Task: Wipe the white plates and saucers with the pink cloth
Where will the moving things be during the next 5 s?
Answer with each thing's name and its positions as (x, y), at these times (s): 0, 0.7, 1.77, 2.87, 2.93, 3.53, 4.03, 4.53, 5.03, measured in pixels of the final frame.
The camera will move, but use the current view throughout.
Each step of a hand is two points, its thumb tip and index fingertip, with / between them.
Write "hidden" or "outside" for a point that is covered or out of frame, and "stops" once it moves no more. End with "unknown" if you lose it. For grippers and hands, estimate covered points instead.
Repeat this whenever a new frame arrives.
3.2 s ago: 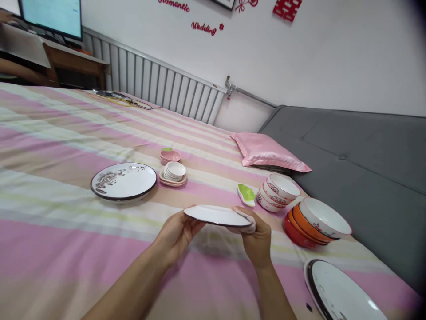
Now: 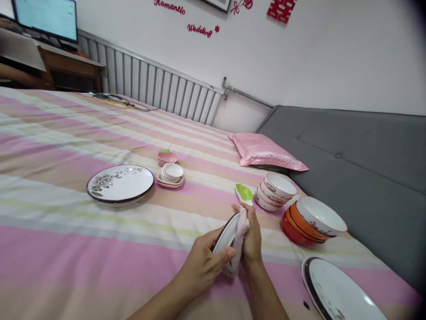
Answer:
white plate with brown flowers: (226, 240) (212, 254) (216, 241) (207, 259) (207, 262) (207, 264) (211, 261) (211, 263) (204, 270)
pink cloth: (240, 236) (212, 236) (231, 244) (229, 274) (229, 277) (231, 279) (236, 276) (236, 280) (230, 285)
left hand: (238, 247)/(242, 235) (224, 242)/(236, 234) (223, 230)/(223, 229) (203, 240)/(196, 225) (204, 241)/(196, 226) (205, 244)/(196, 230) (209, 241)/(198, 229) unknown
right hand: (252, 211)/(238, 205) (208, 243)/(199, 225) (233, 212)/(224, 221) (235, 237)/(226, 226) (235, 239)/(226, 228) (235, 238)/(226, 230) (239, 237)/(232, 229) (240, 242)/(231, 234) (236, 246)/(226, 239)

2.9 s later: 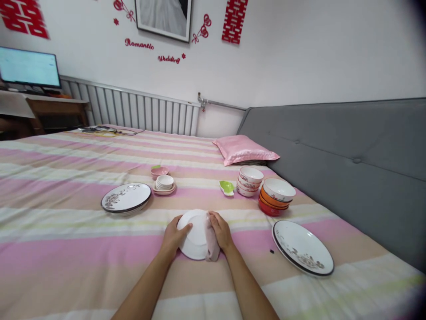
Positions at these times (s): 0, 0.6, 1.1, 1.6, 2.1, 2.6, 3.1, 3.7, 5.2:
white plate with brown flowers: (196, 235) (197, 236) (199, 235) (200, 236) (196, 241) (194, 246) (195, 246) (187, 258) (166, 312)
pink cloth: (212, 240) (212, 242) (214, 243) (217, 244) (216, 246) (214, 247) (214, 250) (198, 257) (159, 318)
right hand: (212, 215)/(208, 212) (212, 215)/(208, 213) (216, 215)/(213, 213) (217, 218)/(213, 216) (214, 221)/(209, 220) (213, 224)/(207, 225) (219, 223)/(211, 224) (191, 255)/(199, 237) outside

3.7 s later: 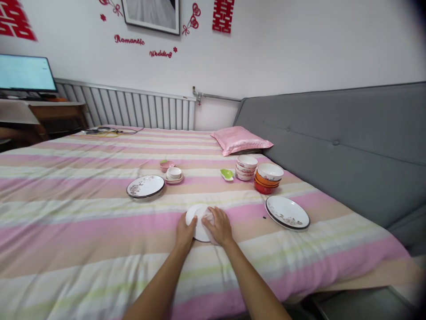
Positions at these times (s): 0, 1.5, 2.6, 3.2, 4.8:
white plate with brown flowers: (202, 222) (193, 250) (192, 255) (191, 255) (226, 203)
pink cloth: (209, 224) (183, 260) (192, 235) (207, 251) (212, 220)
left hand: (197, 215)/(194, 212) (184, 274)/(178, 234) (186, 289)/(176, 233) (185, 290)/(177, 236) unknown
right hand: (204, 220)/(208, 209) (173, 278)/(172, 254) (190, 224)/(192, 216) (205, 236)/(206, 227) (231, 205)/(227, 203)

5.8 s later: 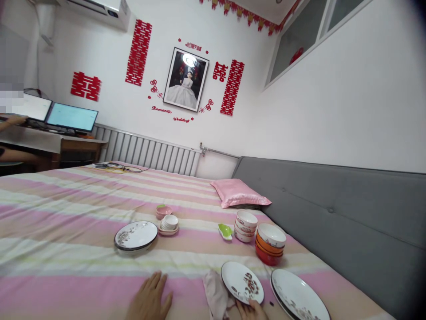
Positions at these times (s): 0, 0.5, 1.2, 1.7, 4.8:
white plate with brown flowers: (242, 283) (243, 283) (242, 282) (236, 276) (304, 294)
left hand: (170, 294)/(165, 276) (169, 294)/(164, 276) (169, 292)/(165, 276) (173, 288)/(169, 273) (176, 288)/(173, 274)
right hand: (250, 298)/(251, 294) (250, 298)/(250, 289) (250, 297)/(250, 290) (244, 286)/(244, 288) (280, 279)/(278, 284)

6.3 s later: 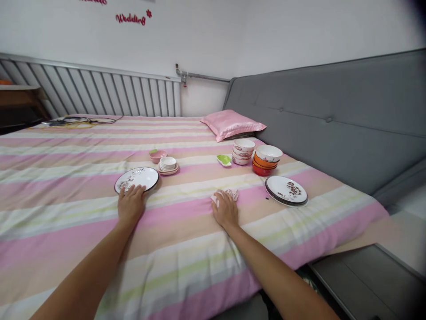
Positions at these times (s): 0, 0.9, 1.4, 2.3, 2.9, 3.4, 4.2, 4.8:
pink cloth: (226, 196) (230, 194) (229, 192) (204, 166) (207, 164) (219, 168) (202, 163) (213, 175)
white plate with brown flowers: (136, 180) (208, 177) (208, 177) (198, 170) (203, 176) (209, 171) (198, 175) (205, 173)
left hand: (144, 192)/(146, 187) (204, 185)/(204, 183) (196, 169)/(198, 178) (199, 174)/(198, 175) (207, 182)/(206, 184) (202, 177)/(200, 184) (195, 172)/(196, 178) (201, 174)/(203, 179)
right hand: (214, 202)/(215, 194) (218, 198)/(216, 192) (220, 196)/(217, 191) (207, 160)/(205, 156) (206, 164)/(201, 161) (223, 158)/(219, 155) (198, 169)/(194, 160) (214, 161)/(212, 156)

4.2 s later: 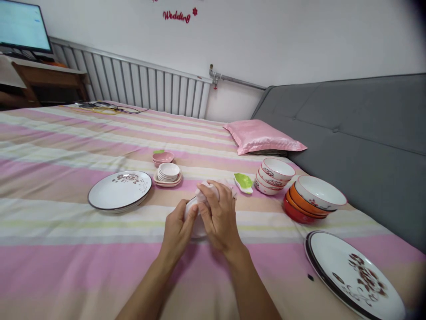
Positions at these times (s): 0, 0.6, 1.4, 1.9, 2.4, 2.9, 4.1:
pink cloth: (212, 190) (226, 209) (210, 194) (227, 212) (214, 201) (216, 209) (208, 205)
white plate with brown flowers: (199, 216) (213, 211) (207, 219) (215, 212) (207, 215) (207, 223) (209, 233)
left hand: (196, 205)/(196, 212) (205, 210)/(207, 217) (213, 225)/(214, 208) (216, 235)/(219, 212) (213, 233)/(213, 211) (206, 222)/(207, 220) (214, 230)/(212, 231)
right hand: (202, 203)/(199, 186) (232, 190)/(230, 179) (210, 198)/(211, 178) (232, 189)/(231, 181) (209, 205)/(202, 193) (210, 206)/(205, 193) (202, 215)/(194, 205)

